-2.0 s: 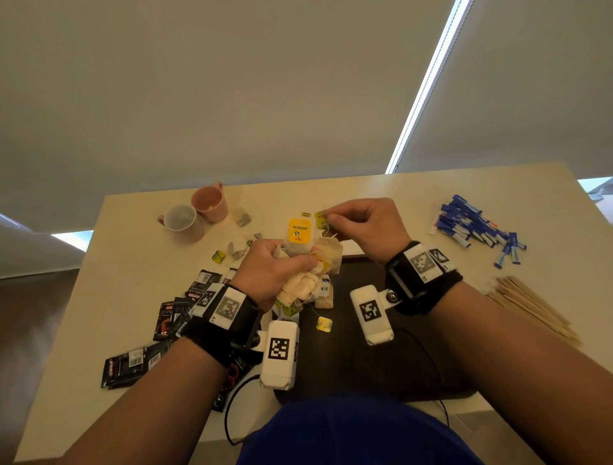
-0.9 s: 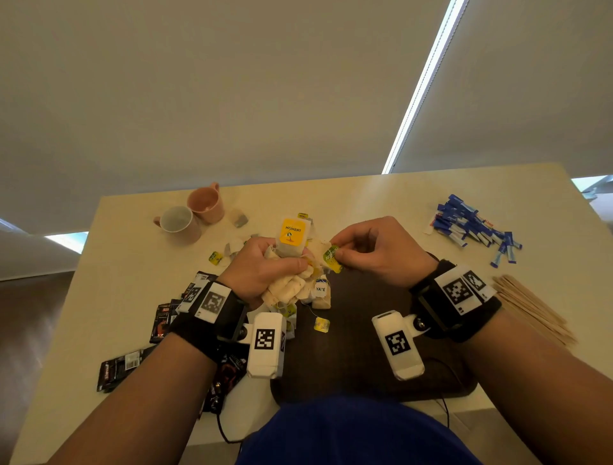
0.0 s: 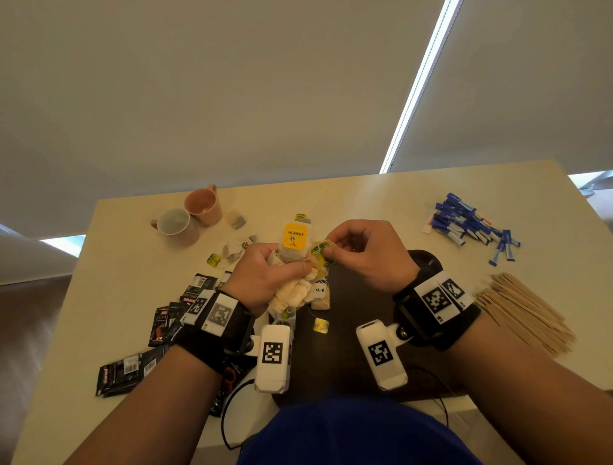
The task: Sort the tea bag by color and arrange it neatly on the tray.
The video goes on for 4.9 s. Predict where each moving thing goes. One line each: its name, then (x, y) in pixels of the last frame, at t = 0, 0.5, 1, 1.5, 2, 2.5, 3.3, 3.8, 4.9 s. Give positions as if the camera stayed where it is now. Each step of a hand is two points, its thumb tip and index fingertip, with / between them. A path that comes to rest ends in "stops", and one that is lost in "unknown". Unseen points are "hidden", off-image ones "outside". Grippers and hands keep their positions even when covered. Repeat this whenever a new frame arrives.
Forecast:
bunch of tea bags: (292, 288) (292, 288) (273, 274) (270, 269) (270, 268) (275, 272) (273, 272) (282, 276) (268, 278)
tea bag with large yellow tag: (295, 240) (293, 239) (265, 231) (262, 228) (262, 229) (267, 231) (264, 233) (277, 238) (257, 243)
tea bag with green tag: (319, 255) (317, 257) hidden hidden hidden hidden hidden (301, 258) (303, 261)
stack of white tea bags with blue-white tag: (320, 292) (320, 292) (320, 292) (305, 260) (314, 264) (326, 264) (326, 270) (334, 270) (334, 270)
left hand: (308, 267)/(311, 259) (307, 265)/(309, 256) (283, 251)/(283, 245) (284, 247)/(281, 242) (284, 246)/(280, 243) (283, 250)/(283, 244) (282, 252)/(282, 247) (295, 254)/(291, 254) (277, 259)/(274, 257)
right hand: (324, 248)/(324, 241) (320, 254)/(327, 249) (321, 281)/(330, 265) (299, 297)/(314, 239) (318, 293)/(316, 258) (324, 285)/(331, 245) (315, 258)/(310, 255) (299, 248)/(296, 246) (310, 248)/(306, 245)

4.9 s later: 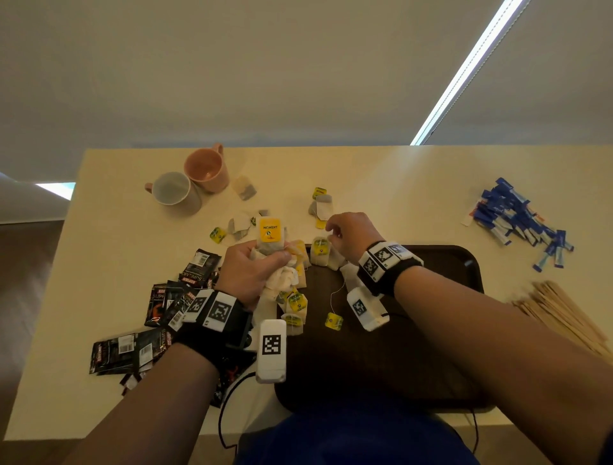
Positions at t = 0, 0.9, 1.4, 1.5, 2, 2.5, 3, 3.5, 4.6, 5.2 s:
bunch of tea bags: (282, 276) (290, 306) (316, 314) (313, 311) (270, 307) (244, 301) (238, 299) (247, 300) (298, 283) (310, 255)
tea bag with large yellow tag: (271, 234) (279, 262) (328, 261) (324, 261) (324, 238) (309, 280) (295, 279) (299, 282) stops
tea bag with green tag on a loose string: hidden (355, 288) hidden hidden hidden hidden hidden hidden (357, 239) (358, 230)
left hand: (294, 254)/(290, 252) (297, 278)/(297, 269) (337, 281)/(339, 278) (331, 277)/(334, 274) (287, 280)/(289, 275) (255, 273)/(256, 268) (249, 271)/(249, 268) (259, 272)/(260, 269) (302, 243)/(323, 249) (341, 215)/(343, 215)
right hand: (331, 235)/(326, 229) (357, 273)/(356, 273) (349, 253)/(349, 252) (341, 250)/(338, 245) (334, 217)/(329, 219) (307, 270)/(307, 271) (295, 270)/(294, 271) (301, 270)/(304, 265) (367, 228)/(366, 235) (322, 279)/(309, 274)

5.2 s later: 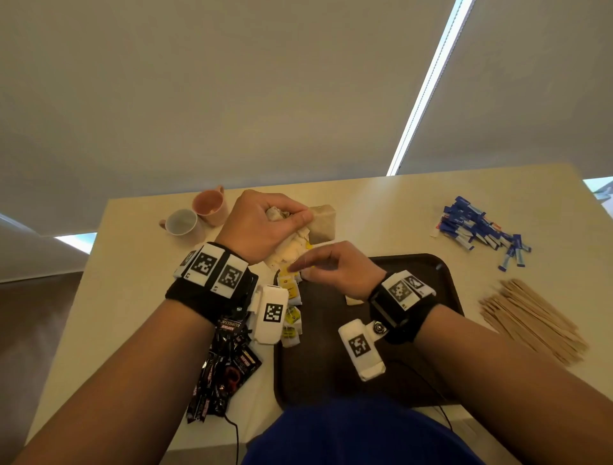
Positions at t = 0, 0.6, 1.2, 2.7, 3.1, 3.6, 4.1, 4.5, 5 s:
bunch of tea bags: (288, 244) (289, 236) (292, 281) (289, 268) (290, 268) (289, 270) (275, 271) (265, 268) (277, 260)
tea bag with green tag on a loose string: (322, 223) (325, 219) (326, 260) (322, 251) (321, 252) (319, 249) (323, 271) (308, 273) (308, 268)
left hand: (309, 214)/(310, 213) (313, 205)/(316, 202) (319, 254)/(319, 256) (310, 241)/(312, 241) (312, 240)/(312, 240) (311, 241)/(312, 241) (292, 240)/(293, 240) (284, 241)/(283, 240) (282, 223)/(290, 235)
right hand: (303, 272)/(292, 268) (322, 279)/(314, 271) (328, 221)/(318, 208) (331, 242)/(331, 234) (330, 242)/(329, 232) (325, 242)/(330, 240) (327, 265)/(326, 265) (311, 266)/(312, 265) (297, 234)/(303, 253)

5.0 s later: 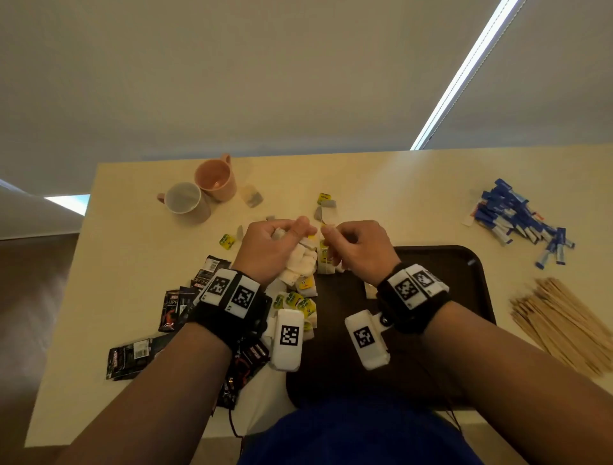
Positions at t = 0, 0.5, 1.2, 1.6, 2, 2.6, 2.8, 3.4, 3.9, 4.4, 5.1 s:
bunch of tea bags: (299, 259) (317, 259) (326, 264) (309, 247) (303, 247) (275, 254) (272, 254) (271, 251) (270, 252) (302, 263) (325, 279)
tea bag with yellow tag: hidden (326, 243) (342, 228) (356, 259) (367, 252) (329, 296) (321, 298) (311, 293) (305, 290) hidden hidden
tea bag with yellow tag: hidden hidden hidden hidden hidden hidden hidden hidden hidden (306, 239) (355, 245)
left hand: (306, 215)/(315, 229) (316, 245)/(333, 224) (337, 266)/(334, 229) (318, 252)/(320, 217) (309, 251)/(313, 218) (279, 257)/(280, 224) (276, 258)/(278, 225) (275, 256)/(276, 223) (273, 258)/(276, 224) (308, 264)/(310, 217) (337, 281)/(327, 230)
right hand: (322, 226)/(327, 247) (330, 250)/(340, 247) (354, 223)/(356, 216) (377, 246)/(360, 245) (372, 251)/(371, 225) (329, 291)/(323, 284) (323, 296)/(315, 285) (320, 288)/(313, 281) (310, 286)/(311, 277) (324, 234)/(322, 238) (366, 235)/(369, 236)

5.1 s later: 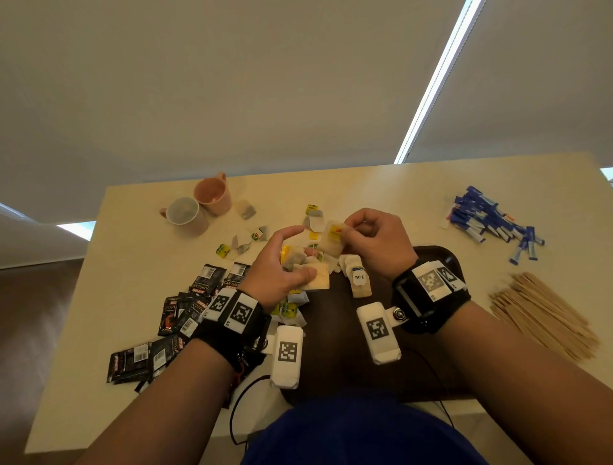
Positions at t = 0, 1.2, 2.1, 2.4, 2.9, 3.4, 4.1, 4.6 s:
bunch of tea bags: (306, 269) (290, 255) (277, 256) (254, 249) hidden hidden hidden hidden
tea bag with yellow tag: (331, 239) (317, 254) (303, 255) (316, 257) (314, 303) (313, 306) (295, 308) (295, 310)
tea bag with yellow and red tag: (289, 255) (287, 250) (273, 248) (249, 244) hidden hidden hidden hidden
small pile of green-tagged tea bags: (286, 313) (286, 313) (286, 313) (286, 313) (286, 313) (292, 322) (293, 340) (294, 343)
left hand: (317, 270)/(307, 226) (313, 261)/(313, 244) (298, 251)/(300, 249) (272, 240)/(275, 237) (284, 298)/(269, 294) (282, 310)/(278, 304) (282, 331)/(279, 325) (281, 338)/(278, 330)
right hand: (341, 229)/(343, 230) (324, 245)/(326, 244) (309, 245)/(308, 234) (324, 246)/(324, 245) (318, 293)/(316, 293) (315, 296)/(313, 294) (300, 301)/(302, 298) (316, 275)/(323, 282)

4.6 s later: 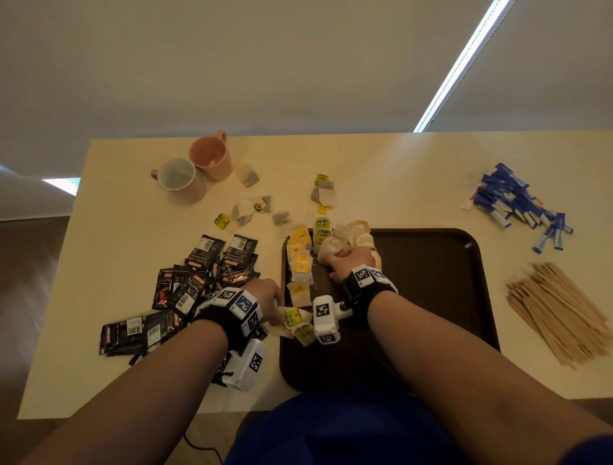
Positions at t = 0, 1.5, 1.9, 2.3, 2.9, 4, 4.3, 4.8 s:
bunch of tea bags: hidden (308, 242) (307, 235) (304, 226) (300, 233) hidden hidden hidden
plain white tea bag: (330, 249) (384, 279) (381, 285) stops
plain white tea bag: hidden hidden hidden (319, 242) (326, 253) (337, 249) (384, 267) (382, 274)
tea bag with yellow and red tag: hidden hidden (307, 234) (302, 217) (299, 226) (316, 231) (310, 234) (322, 249)
small pile of green-tagged tea bags: (297, 324) (308, 333) stops
left hand: (284, 318)/(281, 309) (334, 247)/(326, 247) (316, 213)/(328, 222) (306, 226)/(315, 202) (305, 228)/(304, 208) (303, 222)/(307, 222) (300, 222)/(307, 220) (309, 227)/(315, 223)
right hand: (324, 253)/(331, 262) (381, 282)/(386, 285) (379, 251)/(388, 251) (309, 251)/(321, 239) (331, 247)/(332, 243) (345, 242)/(343, 240) (381, 260)/(378, 259) (381, 252)/(380, 242)

